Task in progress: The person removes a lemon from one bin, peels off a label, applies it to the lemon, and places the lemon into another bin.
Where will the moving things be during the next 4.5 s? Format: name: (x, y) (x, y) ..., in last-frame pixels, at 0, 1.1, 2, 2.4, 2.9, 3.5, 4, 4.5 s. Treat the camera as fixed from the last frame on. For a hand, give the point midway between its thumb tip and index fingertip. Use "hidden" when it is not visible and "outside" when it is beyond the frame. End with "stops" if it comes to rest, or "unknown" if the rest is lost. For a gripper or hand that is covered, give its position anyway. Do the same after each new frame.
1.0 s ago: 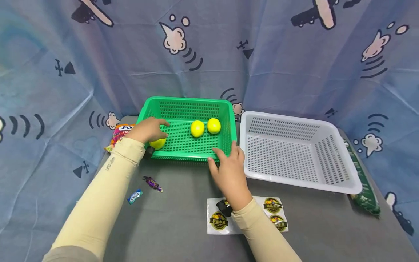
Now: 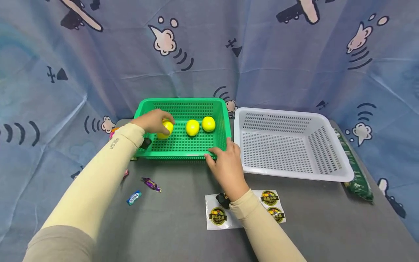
yellow lemon: (165, 130) (192, 185) (192, 185) (192, 184) (201, 180) (199, 180) (201, 181) (203, 183)
white sticker sheet: (244, 210) (239, 207) (246, 195) stops
round black and gold sticker: (218, 216) (218, 216) (229, 205) (226, 196) (208, 180) (200, 180) (203, 179) hidden
left hand: (180, 130) (221, 210) (232, 200) (204, 182) (209, 175) (200, 172) (205, 174) (205, 174)
right hand: (215, 152) (235, 188) (241, 205) (236, 196) (218, 182) (227, 175) (209, 172) (209, 177)

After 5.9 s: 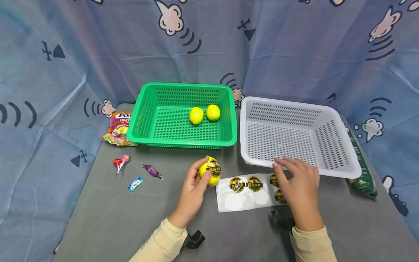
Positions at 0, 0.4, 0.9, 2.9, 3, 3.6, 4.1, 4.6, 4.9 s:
yellow lemon: (209, 172) (257, 133) (268, 145) (282, 143) stops
yellow lemon: (196, 116) (196, 116) (196, 116) (200, 175) stops
round black and gold sticker: (213, 168) (264, 130) hidden (275, 143) stops
round black and gold sticker: (237, 185) (237, 185) (237, 185) (237, 185) (237, 185) (237, 185) (235, 192) (241, 198) (249, 195)
left hand: (217, 164) (268, 125) (270, 136) (213, 171) (217, 173) (246, 187) (244, 192) (249, 197) (226, 177)
right hand: (281, 162) (282, 163) (282, 163) (216, 141) (217, 141) (261, 175) (253, 194) (256, 197) (262, 197)

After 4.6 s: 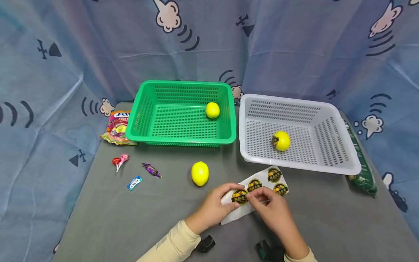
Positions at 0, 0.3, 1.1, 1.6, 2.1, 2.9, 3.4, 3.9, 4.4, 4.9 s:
yellow lemon: (200, 173) (202, 173) (214, 171) (215, 172) (212, 174) (213, 173) (217, 175) (217, 180) (226, 155) (246, 138)
round black and gold sticker: (240, 196) (248, 193) (222, 172) (221, 174) (213, 174) (216, 173) (219, 176) (220, 181) (231, 153) (251, 134)
left hand: (248, 195) (225, 175) (222, 165) (220, 168) (214, 166) (214, 167) (218, 169) (219, 173) (234, 147) (285, 134)
right hand: (255, 195) (261, 195) (237, 174) (235, 174) (240, 166) (226, 167) (222, 167) (222, 172) unknown

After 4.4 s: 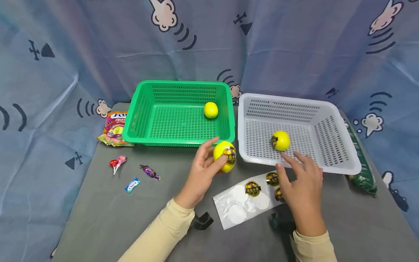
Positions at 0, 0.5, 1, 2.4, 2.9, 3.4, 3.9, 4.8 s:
yellow lemon: (225, 156) (246, 138) (265, 121) stops
yellow lemon: (211, 110) (211, 110) (211, 110) (203, 105) (201, 108) (191, 154) (200, 177) (198, 176)
white sticker sheet: (251, 199) (251, 199) (251, 199) (251, 199) (251, 199) (251, 199) (251, 199) (240, 202)
round black and gold sticker: (230, 155) (249, 135) (269, 115) stops
left hand: (233, 148) (285, 134) (229, 157) (214, 106) (213, 108) (208, 148) (224, 172) (246, 188)

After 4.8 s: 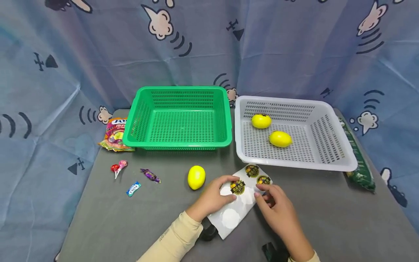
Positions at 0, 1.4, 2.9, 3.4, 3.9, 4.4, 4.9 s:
yellow lemon: (196, 178) (198, 172) (217, 168) (213, 176) (215, 170) (201, 169) (199, 162)
white sticker sheet: (238, 201) (220, 200) stops
round black and gold sticker: (238, 187) (227, 172) (216, 167) (215, 166) (213, 164) (198, 161) (198, 159)
left hand: (244, 188) (211, 169) (220, 161) (220, 164) (217, 162) (206, 159) (213, 160)
right hand: (261, 189) (244, 176) (226, 161) (219, 170) (227, 164) (269, 155) (270, 158)

